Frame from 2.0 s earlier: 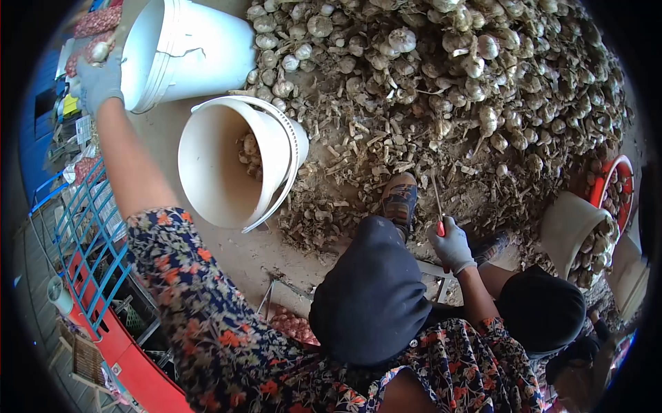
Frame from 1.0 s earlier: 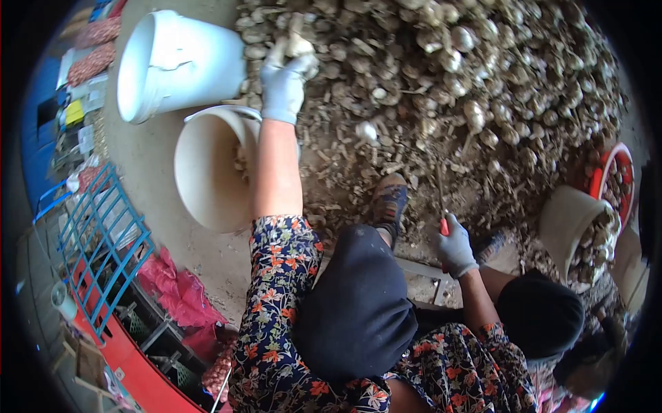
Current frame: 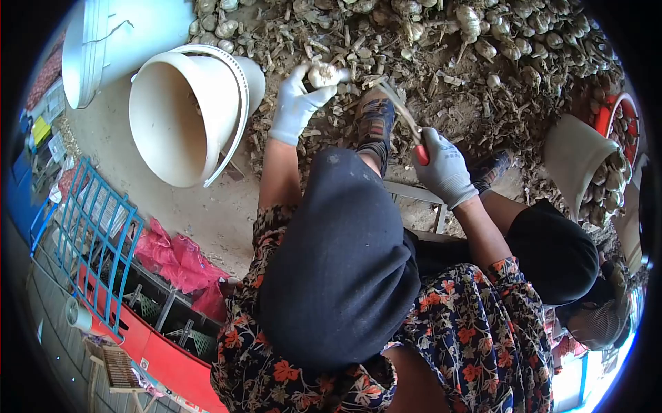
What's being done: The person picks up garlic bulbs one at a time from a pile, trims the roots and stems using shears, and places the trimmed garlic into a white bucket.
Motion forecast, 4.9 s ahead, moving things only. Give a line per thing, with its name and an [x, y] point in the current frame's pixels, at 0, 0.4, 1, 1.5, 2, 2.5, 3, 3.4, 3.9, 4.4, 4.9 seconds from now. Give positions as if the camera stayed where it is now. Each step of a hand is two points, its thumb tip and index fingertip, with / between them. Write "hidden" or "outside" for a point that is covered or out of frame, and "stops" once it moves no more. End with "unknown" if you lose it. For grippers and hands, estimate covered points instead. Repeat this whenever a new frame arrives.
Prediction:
red-handled shears: [416, 134] [394, 102] [412, 114] [397, 123] [419, 134] [437, 132] [436, 126] [429, 124] [414, 108] [401, 69] [394, 81]
garlic bulb: [324, 75] [338, 68] [350, 73] [341, 78] hidden hidden hidden hidden hidden hidden hidden
garlic bulb: hidden hidden hidden hidden hidden [302, 7] [302, 7] [302, 7] [306, 15] [322, 35] [330, 46]
left hand: [337, 94]/[328, 71] [349, 90]/[329, 56] [361, 85]/[347, 61] [349, 88]/[348, 68] [288, 18]/[238, 16] [318, 125]/[310, 115] [300, 20]/[293, 14] [106, 12]/[94, 17] [317, 22]/[306, 8] [337, 52]/[322, 17] [347, 63]/[330, 34]
right hand: [416, 147]/[425, 138] [402, 125]/[412, 98] [411, 130]/[426, 129] [386, 151]/[400, 139] [411, 156]/[422, 156] [423, 147]/[430, 151] [420, 144]/[430, 144] [415, 141]/[424, 144] [402, 126]/[414, 126] [404, 93]/[421, 73] [400, 101]/[411, 87]

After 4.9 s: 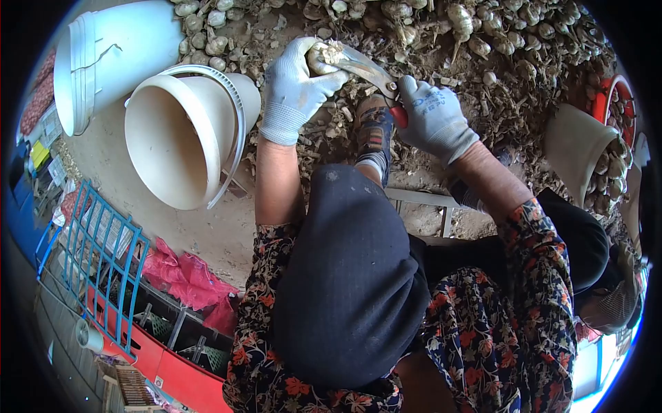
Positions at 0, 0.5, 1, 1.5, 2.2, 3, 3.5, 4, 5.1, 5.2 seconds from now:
red-handled shears: [391, 89] [415, 130] [412, 134] [462, 126] [429, 114] [426, 164] [419, 146] [414, 154] [452, 155] [455, 157]
garlic bulb: [324, 58] [313, 68] [172, 141] hidden hidden hidden hidden hidden hidden hidden
garlic bulb: [407, 34] [407, 34] [407, 34] [395, 17] [373, 71] [349, 79] [344, 95] [362, 117] hidden hidden
left hand: [342, 75]/[323, 46] [327, 89]/[318, 53] [215, 116]/[171, 116] [387, 33]/[380, 11] [391, 94]/[369, 52] [358, 95]/[341, 50] [373, 105]/[333, 68] [384, 130]/[346, 84] [338, 65]/[320, 51] [404, 56]/[386, 45]
right hand: [399, 109]/[409, 94] [405, 154]/[412, 146] [401, 157]/[403, 161] [442, 145]/[447, 151] [425, 138]/[446, 114] [413, 191]/[414, 185] [409, 169]/[427, 158] [410, 176]/[432, 160] [445, 171]/[454, 171] [446, 172]/[455, 172]

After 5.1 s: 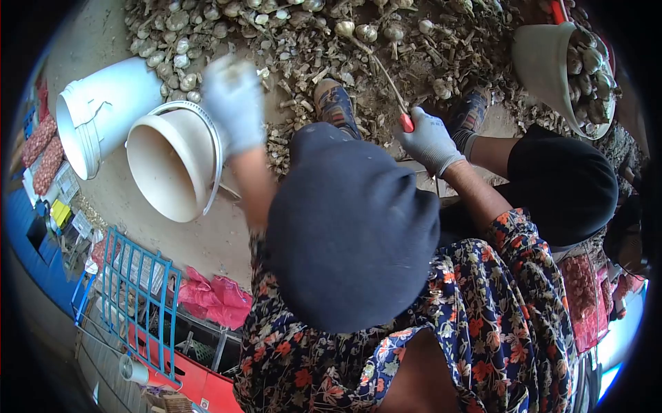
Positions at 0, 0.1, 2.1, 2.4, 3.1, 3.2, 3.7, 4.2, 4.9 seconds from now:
red-handled shears: [402, 108] [407, 109] [399, 112] [409, 78] [399, 58] [393, 59] [381, 106] [375, 103] [367, 105]
garlic bulb: [344, 28] [344, 28] [344, 28] [344, 28] [357, 43] [349, 42] [297, 53] [301, 64] [303, 68]
left hand: [248, 67]/[233, 63] [311, 37]/[298, 35] [211, 125]/[195, 120] [242, 70]/[232, 61] [370, 50]/[348, 35] [364, 53]/[345, 38] [287, 71]/[285, 50] [321, 82]/[299, 50] [326, 83]/[307, 62]
right hand: [399, 126]/[413, 124] [401, 126]/[416, 125] [387, 132]/[394, 140] [404, 96]/[417, 97] [401, 75]/[417, 71] [397, 78]/[411, 76] [381, 132]/[399, 115] [374, 125]/[393, 108] [373, 125]/[386, 114]

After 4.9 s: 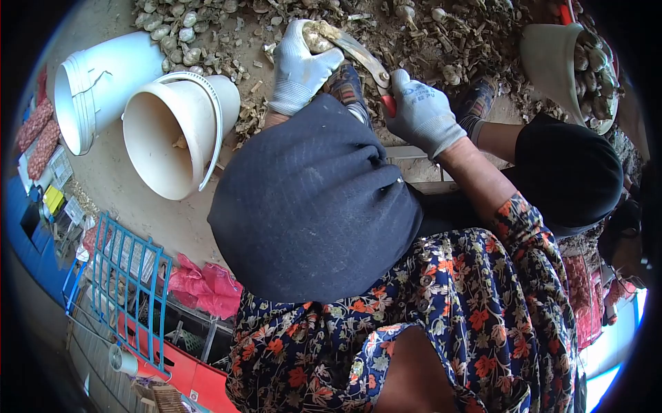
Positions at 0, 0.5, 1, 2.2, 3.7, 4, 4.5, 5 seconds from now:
red-handled shears: [382, 78] [384, 83] [372, 83] [450, 77] [466, 71] [426, 5] outside outside
garlic bulb: [319, 37] [314, 49] [314, 53] hidden hidden hidden hidden hidden
small garlic bulb: hidden hidden hidden [397, 21] [103, 60] hidden hidden hidden
garlic bulb: hidden hidden hidden hidden hidden [376, 22] [315, 12] outside
left hand: [343, 52]/[324, 30] [332, 64]/[320, 39] [332, 63]/[315, 36] [387, 36]/[393, 14] [126, 34]/[97, 38] [372, 39]/[368, 1] [338, 34]/outside outside
right hand: [387, 98]/[400, 88] [384, 107]/[401, 89] [380, 99]/[392, 92] [427, 84]/[430, 91] [450, 72]/[452, 73] [395, 25]/[404, 24] [319, 24]/[357, 4] [397, 14]/[427, 2]

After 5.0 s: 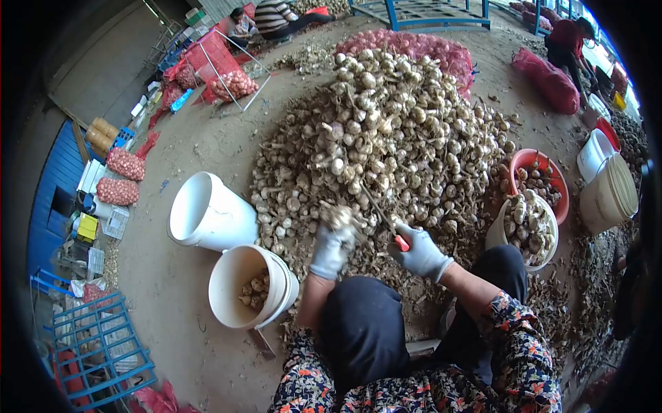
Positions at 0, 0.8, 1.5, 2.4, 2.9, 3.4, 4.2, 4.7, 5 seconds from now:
red-handled shears: [393, 231] [377, 246] [365, 265] [382, 255] [385, 227] [381, 246] [382, 261] [388, 264] [385, 255]
garlic bulb: [337, 218] [337, 228] [310, 237] hidden hidden hidden hidden hidden hidden
garlic bulb: hidden hidden hidden hidden [336, 191] [344, 228] [345, 239] [340, 238] [340, 244]
left hand: [351, 230]/[348, 214] [350, 240]/[332, 218] [318, 245]/[312, 228] [301, 199]/[296, 180] [349, 198]/[334, 180] [352, 242]/[346, 214] [353, 255]/[344, 226] [351, 250]/[338, 228] [348, 253]/[336, 232]
right hand: [389, 247]/[400, 241] [385, 261]/[389, 244] [359, 283]/[368, 273] [371, 270]/[372, 275] [384, 242]/[393, 229] [383, 258]/[392, 243] [382, 274]/[393, 260] [386, 276]/[395, 268] [386, 269]/[396, 261]

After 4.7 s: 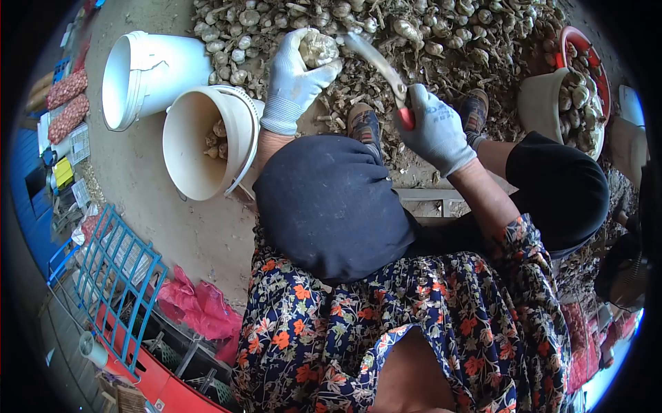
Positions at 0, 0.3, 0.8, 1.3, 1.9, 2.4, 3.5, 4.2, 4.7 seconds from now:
red-handled shears: [400, 92] [396, 77] [373, 92] [430, 102] [441, 87] [425, 113] [413, 116] [424, 121] [383, 111]
large garlic bulb: hidden hidden hidden hidden [396, 36] [380, 72] [360, 84] [327, 62] [330, 67]
left hand: [340, 67]/[314, 35] [334, 71]/[312, 41] [322, 74]/[311, 43] [312, 41]/[301, 32] [409, 55]/[390, 22] [397, 95]/[384, 57] [378, 104]/[358, 68] [337, 81]/[331, 47] [328, 86]/[333, 62]
right hand: [398, 110]/[411, 99] [398, 98]/[413, 88] [359, 117]/[372, 122] [412, 118]/[414, 125] [438, 104]/[454, 94] [422, 132]/[437, 120] [410, 137]/[425, 130] [406, 139]/[417, 136] [372, 131]/[378, 142]

